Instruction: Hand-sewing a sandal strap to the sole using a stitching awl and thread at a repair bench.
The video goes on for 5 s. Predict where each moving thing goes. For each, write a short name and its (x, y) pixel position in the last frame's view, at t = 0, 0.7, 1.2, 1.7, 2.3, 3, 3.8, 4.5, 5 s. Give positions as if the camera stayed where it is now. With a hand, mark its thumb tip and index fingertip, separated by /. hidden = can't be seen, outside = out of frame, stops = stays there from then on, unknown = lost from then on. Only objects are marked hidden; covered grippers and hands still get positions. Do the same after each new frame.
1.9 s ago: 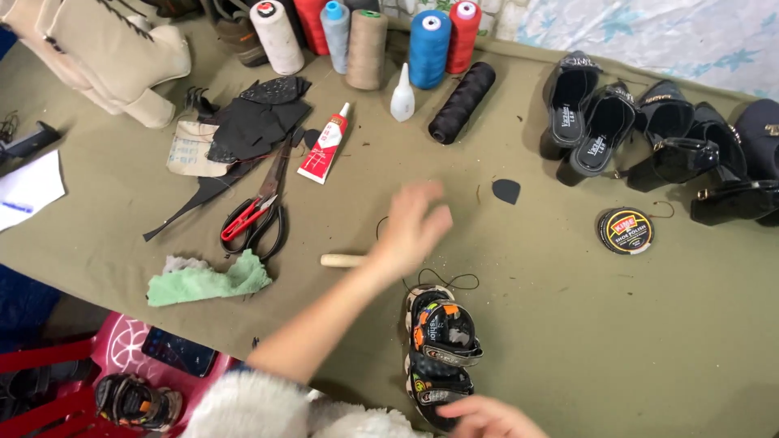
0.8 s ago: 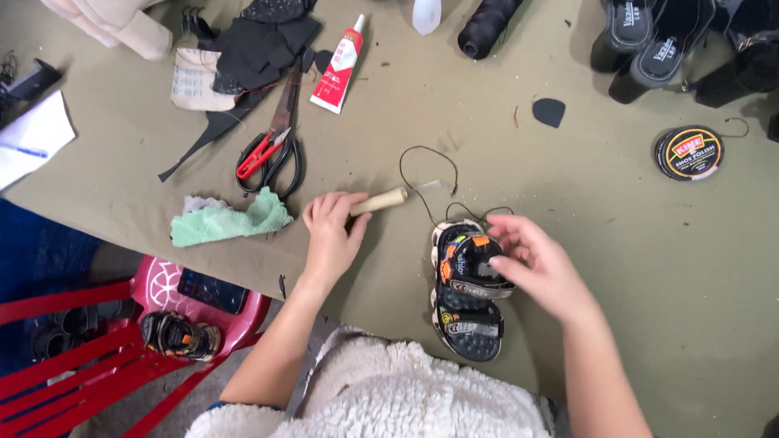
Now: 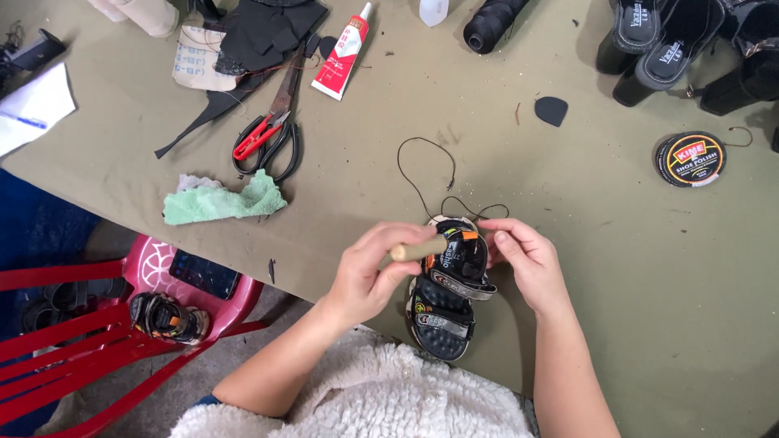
wooden-handled stitching awl: (420, 248) (448, 244) (444, 242) (451, 252) (464, 275) (465, 271) (440, 264) stops
left hand: (421, 265)/(426, 238) (447, 258)/(447, 234) (445, 258)/(444, 234) (458, 273)/(461, 248) (465, 319)/(475, 294) (465, 321)/(470, 310) (442, 295)/(449, 268) stops
right hand: (496, 233)/(483, 224) (478, 253)/(478, 228) (476, 251)/(478, 227) (477, 251)/(479, 228) (478, 247)/(478, 227) (480, 236)/(473, 228) stops

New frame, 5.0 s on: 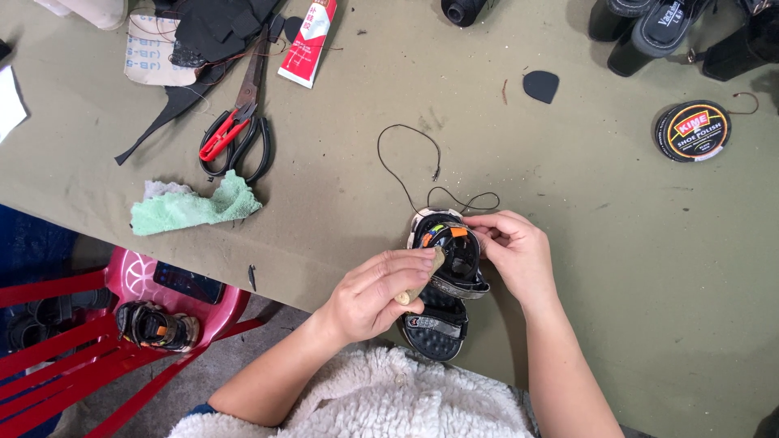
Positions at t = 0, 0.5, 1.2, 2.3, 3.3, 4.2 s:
wooden-handled stitching awl: (421, 275) (422, 273) (423, 268) (424, 267) (458, 235) (432, 238)
left hand: (429, 306)/(433, 273) (430, 304)/(433, 271) (429, 294)/(433, 261) (432, 293)/(433, 259) (473, 246)/(475, 222) (439, 253)/(439, 225)

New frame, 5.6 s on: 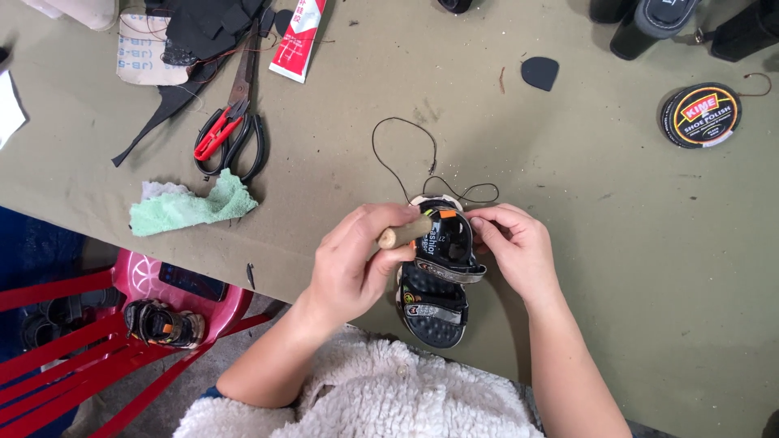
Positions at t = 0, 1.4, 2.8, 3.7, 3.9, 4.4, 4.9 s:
wooden-handled stitching awl: (405, 232) (410, 278) (398, 249) (408, 258) (408, 259) (420, 264) (429, 270)
left hand: (415, 251)/(410, 216) (417, 337)/(416, 316) (406, 273)/(408, 241) (416, 289)/(420, 256) (417, 293)/(424, 261) (430, 305)/(435, 279) (433, 300)/(436, 296)
right hand: (475, 219)/(466, 214) (464, 229)/(455, 201) (479, 232)/(464, 210) stops

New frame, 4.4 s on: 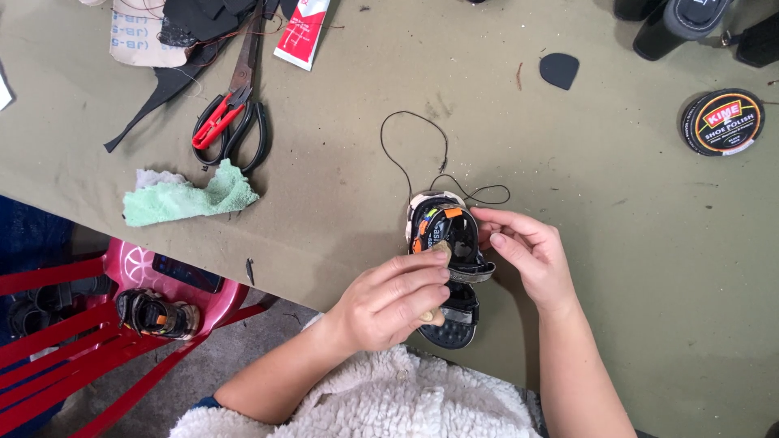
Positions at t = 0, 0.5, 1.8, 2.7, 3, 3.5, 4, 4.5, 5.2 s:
wooden-handled stitching awl: (437, 274) (444, 279) (440, 279) (429, 278) (412, 250) (426, 229) (447, 218) (435, 222) hidden
left hand: (446, 317)/(453, 290) (448, 310)/(451, 306) (441, 308)/(446, 304) (434, 315)/(441, 284) (416, 272)/(412, 241) (436, 243)/(436, 211) (460, 229)/(469, 206) (444, 234)/(448, 209) (465, 211)/(450, 252)

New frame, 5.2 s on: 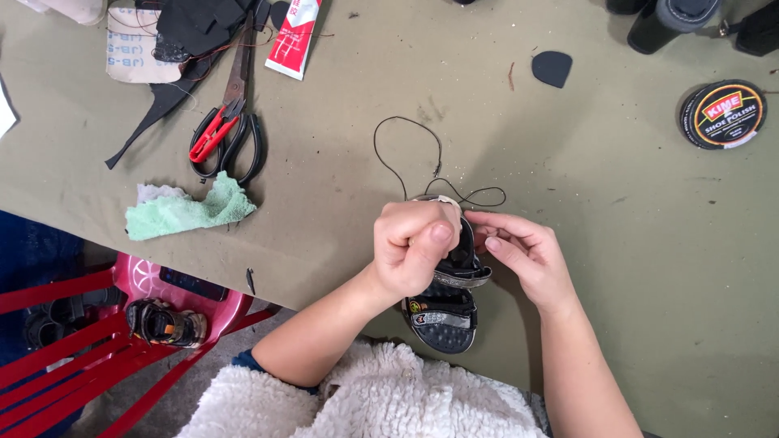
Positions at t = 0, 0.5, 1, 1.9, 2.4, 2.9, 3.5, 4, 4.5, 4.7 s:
wooden-handled stitching awl: hidden hidden hidden hidden hidden hidden hidden hidden (398, 242) (360, 226)
small black sandal with orange tabs and camouflage sole: (446, 276) (449, 278) (449, 277) (451, 277) (452, 276) (452, 278) (453, 276) (448, 281) (452, 241) (446, 253)
left hand: (450, 220)/(439, 261) (462, 210)/(451, 257) (469, 214)/(455, 258) (467, 208)/(458, 256) (466, 207)/(459, 252) (466, 209)/(460, 252) (471, 206)/(465, 248) (441, 214)/(438, 263) (267, 218)/(323, 253) (253, 197)/(310, 223)
right hand: (486, 241)/(470, 218) (485, 241)/(471, 217) (481, 238)/(467, 215) (486, 237)/(471, 214) (488, 236)/(473, 214) (489, 236)/(473, 216) (486, 236)/(472, 213) (494, 241)/(476, 222) (497, 250)/(460, 211) (485, 254)/(456, 207)

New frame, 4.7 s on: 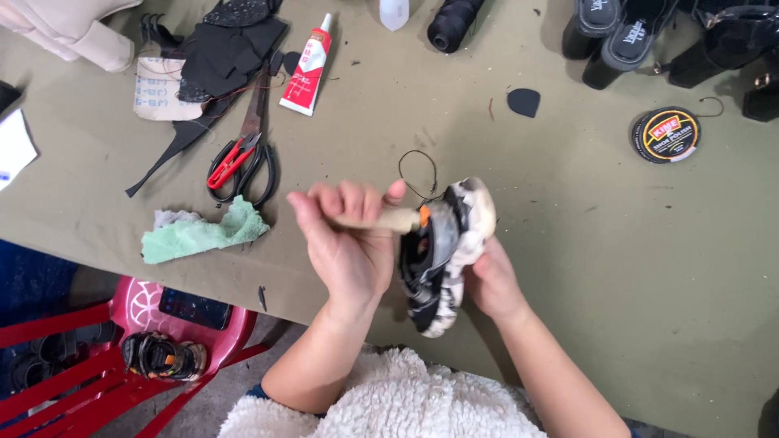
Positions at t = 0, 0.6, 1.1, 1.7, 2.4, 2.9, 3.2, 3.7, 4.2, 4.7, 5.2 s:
wooden-handled stitching awl: (380, 219) (408, 262) (405, 251) (400, 256) (394, 253) (395, 258) (395, 264) (395, 266) (393, 259) (387, 255) (387, 254)
small black sandal with orange tabs and camouflage sole: (446, 253) (491, 282) (479, 272) (472, 272) (464, 271) (464, 273) (455, 277) (453, 276) (451, 274) (449, 271) (446, 269)
left hand: (292, 197)/(339, 217) (413, 273)/(401, 254) (405, 258)/(406, 244) (401, 259)/(405, 250) (396, 259)/(398, 249) (399, 267)/(395, 253) (390, 250)/(398, 258) (388, 255)/(391, 253) (398, 270)/(383, 272) (398, 263)/(381, 258) (399, 259)/(387, 259)
right hand: (480, 250)/(452, 214) (496, 273)/(502, 191) (475, 268)/(480, 194) (468, 273)/(474, 197) (460, 274)/(466, 199) (460, 266)/(462, 200) (451, 268)/(451, 202) (447, 261)/(445, 200) (448, 255)/(440, 213) (444, 249)/(441, 204) (442, 243)/(438, 201)

